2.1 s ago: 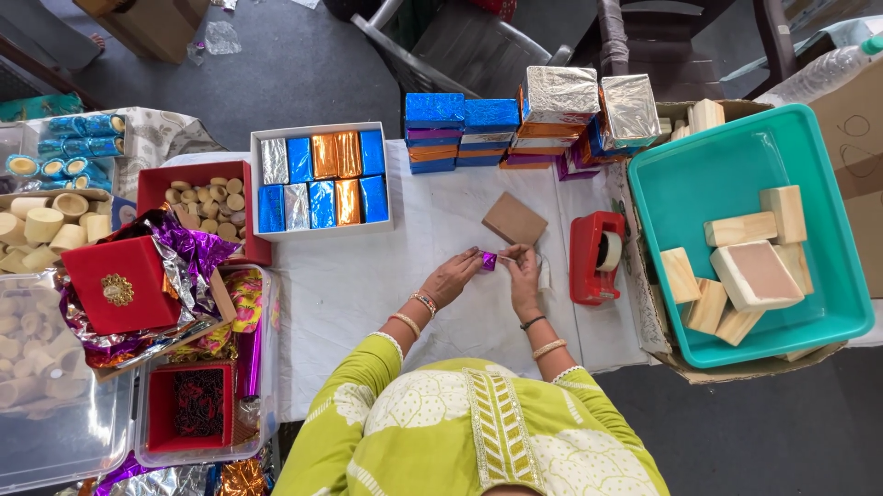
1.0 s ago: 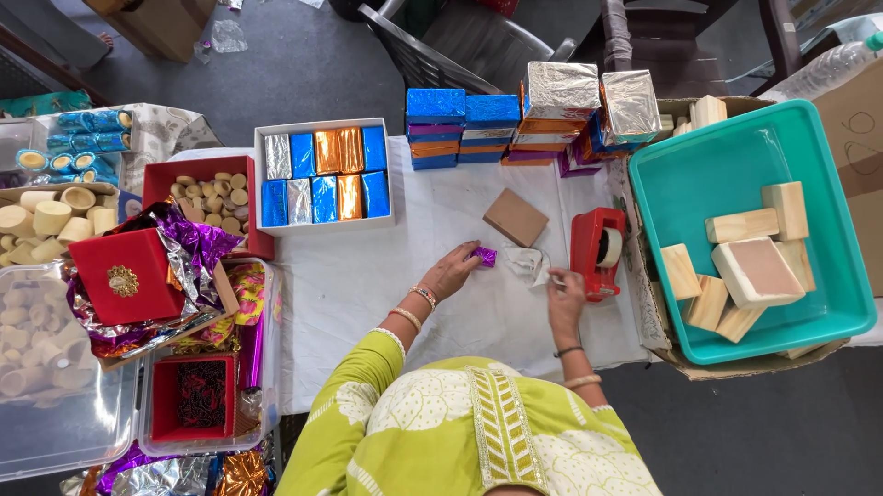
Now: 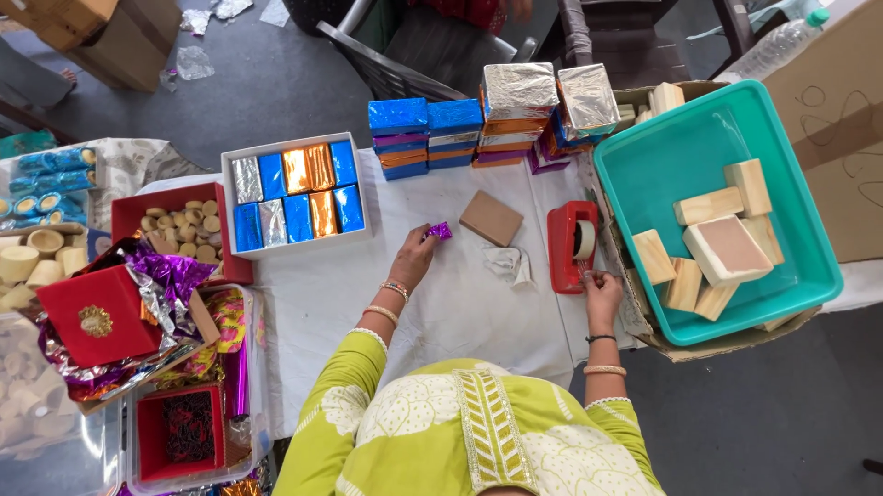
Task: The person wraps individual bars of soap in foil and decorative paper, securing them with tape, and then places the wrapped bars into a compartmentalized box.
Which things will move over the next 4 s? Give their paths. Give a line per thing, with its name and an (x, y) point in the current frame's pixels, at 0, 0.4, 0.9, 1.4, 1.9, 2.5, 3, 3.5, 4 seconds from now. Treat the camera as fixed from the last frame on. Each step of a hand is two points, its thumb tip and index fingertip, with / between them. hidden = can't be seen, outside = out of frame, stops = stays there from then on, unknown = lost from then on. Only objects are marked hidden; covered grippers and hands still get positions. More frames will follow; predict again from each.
right hand: (586, 274)/(590, 274) (593, 279)/(594, 279) (585, 290)/(591, 291) (552, 306)/(557, 306) (455, 238)/(456, 237) (441, 231)/(443, 233) (440, 232)/(442, 232) (442, 235)/(452, 223) (447, 243)/(456, 229)

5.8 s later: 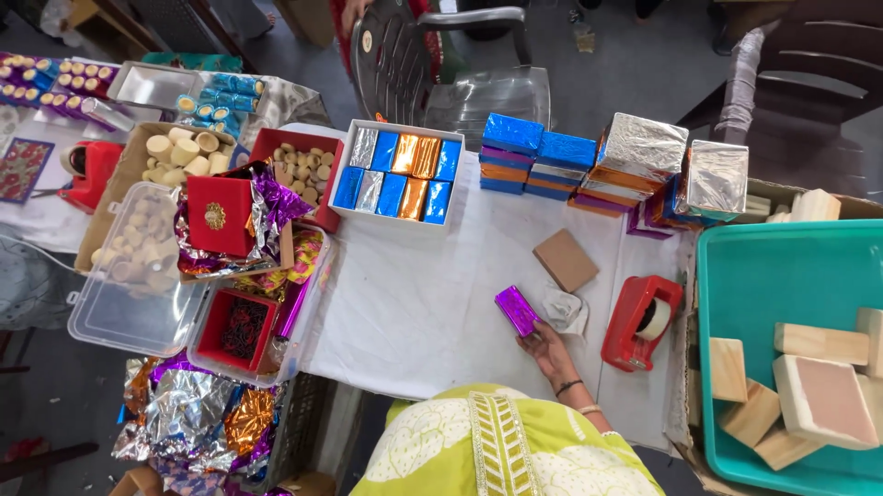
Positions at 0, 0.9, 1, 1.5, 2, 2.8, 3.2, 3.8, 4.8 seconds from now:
purple foil-wrapped bar: (517, 310) (475, 296) (468, 294) (442, 255) (416, 198) (441, 162) stops
blue foil-wrapped bar: (513, 134) (513, 134) (513, 134) (513, 134) (513, 134) (513, 134) (513, 134) (498, 134) (422, 159)
right hand: (537, 322)/(534, 320) (501, 303)/(492, 295) (494, 298)/(486, 290) (509, 307)/(511, 300) (503, 321)/(511, 303) stops

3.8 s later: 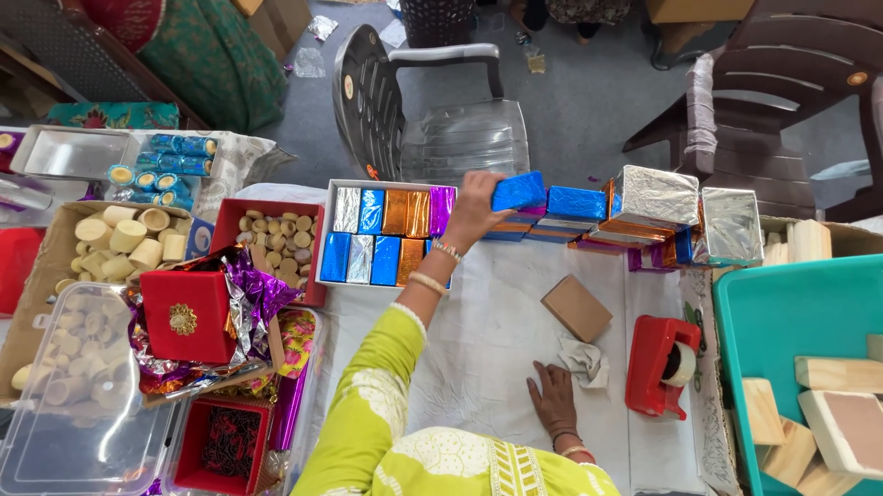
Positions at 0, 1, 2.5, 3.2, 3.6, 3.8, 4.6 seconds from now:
blue foil-wrapped bar: (517, 192) (417, 207) (429, 255) (437, 259) (446, 265) stops
left hand: (510, 212)/(502, 178) (427, 222)/(401, 208) (421, 257)/(418, 256) (431, 261)/(420, 251) (471, 282)/(471, 267) (512, 289)/(516, 273) (543, 215)/(552, 171)
right hand: (530, 380)/(535, 362) (530, 381)/(535, 363) (530, 380)/(535, 362) (529, 380)/(535, 362) (529, 381)/(536, 362) (530, 383)/(538, 362) (543, 396)/(543, 376)

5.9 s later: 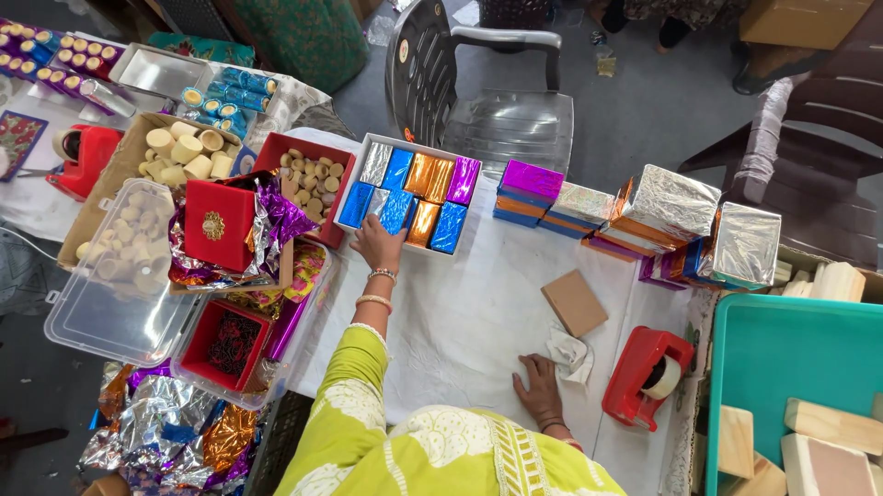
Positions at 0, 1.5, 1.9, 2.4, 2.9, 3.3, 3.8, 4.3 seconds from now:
silver foil-wrapped bar: (582, 204) (582, 204) (582, 204) (593, 208) (608, 198) (449, 182) (425, 219) (423, 216)
left hand: (403, 230)/(375, 218) (423, 230)/(396, 201) (563, 218)/(580, 176) (576, 218)/(587, 193) (595, 212)/(602, 181) (463, 202)/(438, 185) (434, 236)/(410, 224) (436, 232)/(416, 231)

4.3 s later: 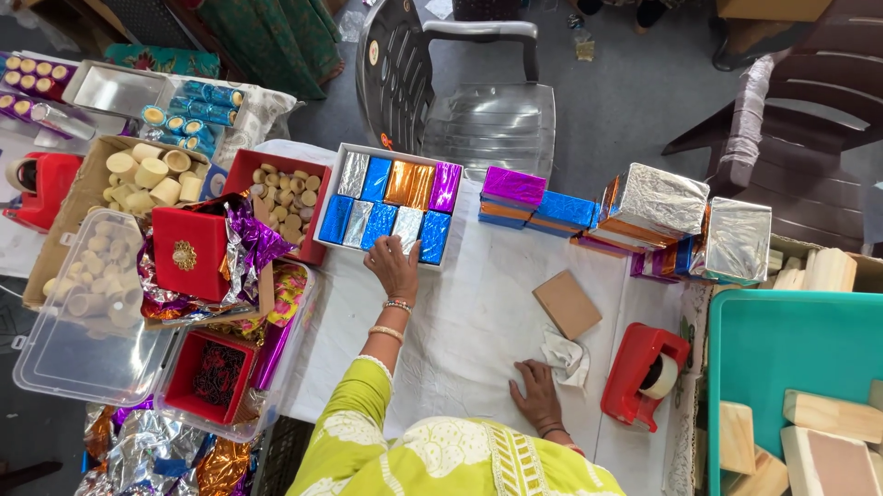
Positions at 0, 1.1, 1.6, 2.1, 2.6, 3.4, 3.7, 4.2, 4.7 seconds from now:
purple foil-wrapped bar: (513, 187) (513, 187) (513, 187) (524, 187) (411, 160) (356, 164) (353, 159) (353, 166) (353, 166)
left hand: (420, 242)/(400, 241) (407, 221)/(402, 202) (419, 223)/(392, 197) (518, 203)/(524, 169) (427, 174)/(401, 164) (369, 176)/(340, 163) (369, 172)/(344, 158) (425, 175)/(406, 146) (501, 204)/(503, 174)

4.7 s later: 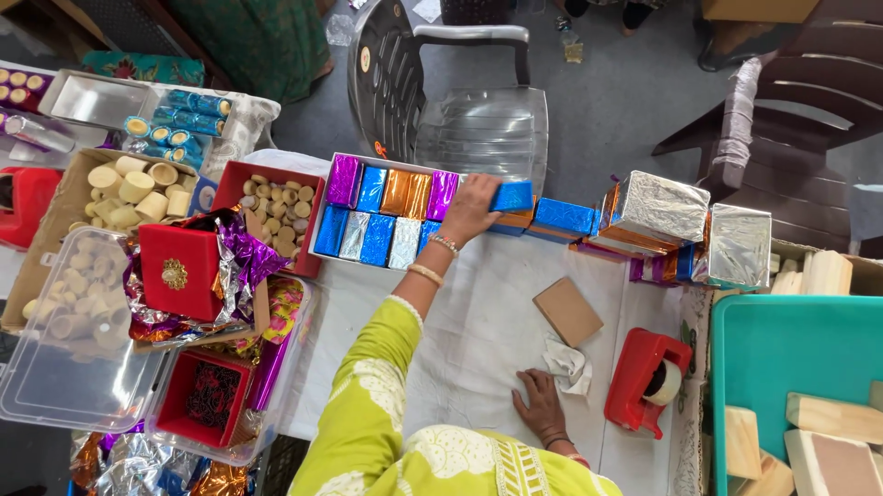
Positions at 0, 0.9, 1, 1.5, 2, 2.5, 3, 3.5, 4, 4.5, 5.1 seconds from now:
blue foil-wrapped bar: (506, 196) (395, 183) stops
orange foil-wrapped bar: (512, 219) (512, 219) (512, 219) (512, 206) (460, 186) (369, 173) (372, 174) (368, 183) stops
orange foil-wrapped bar: hidden hidden hidden hidden (507, 210) (507, 210) (507, 210) (512, 212) (421, 214) (351, 228) (355, 232)
left hand: (499, 212)/(500, 182) (408, 196)/(377, 177) (409, 197)/(376, 176) (502, 219)/(506, 184) (462, 204)/(444, 192) (380, 186)/(353, 178) (389, 191)/(377, 186) (492, 219)/(502, 197) (420, 236)/(403, 214) (361, 243)/(337, 234) (432, 231)/(427, 211)

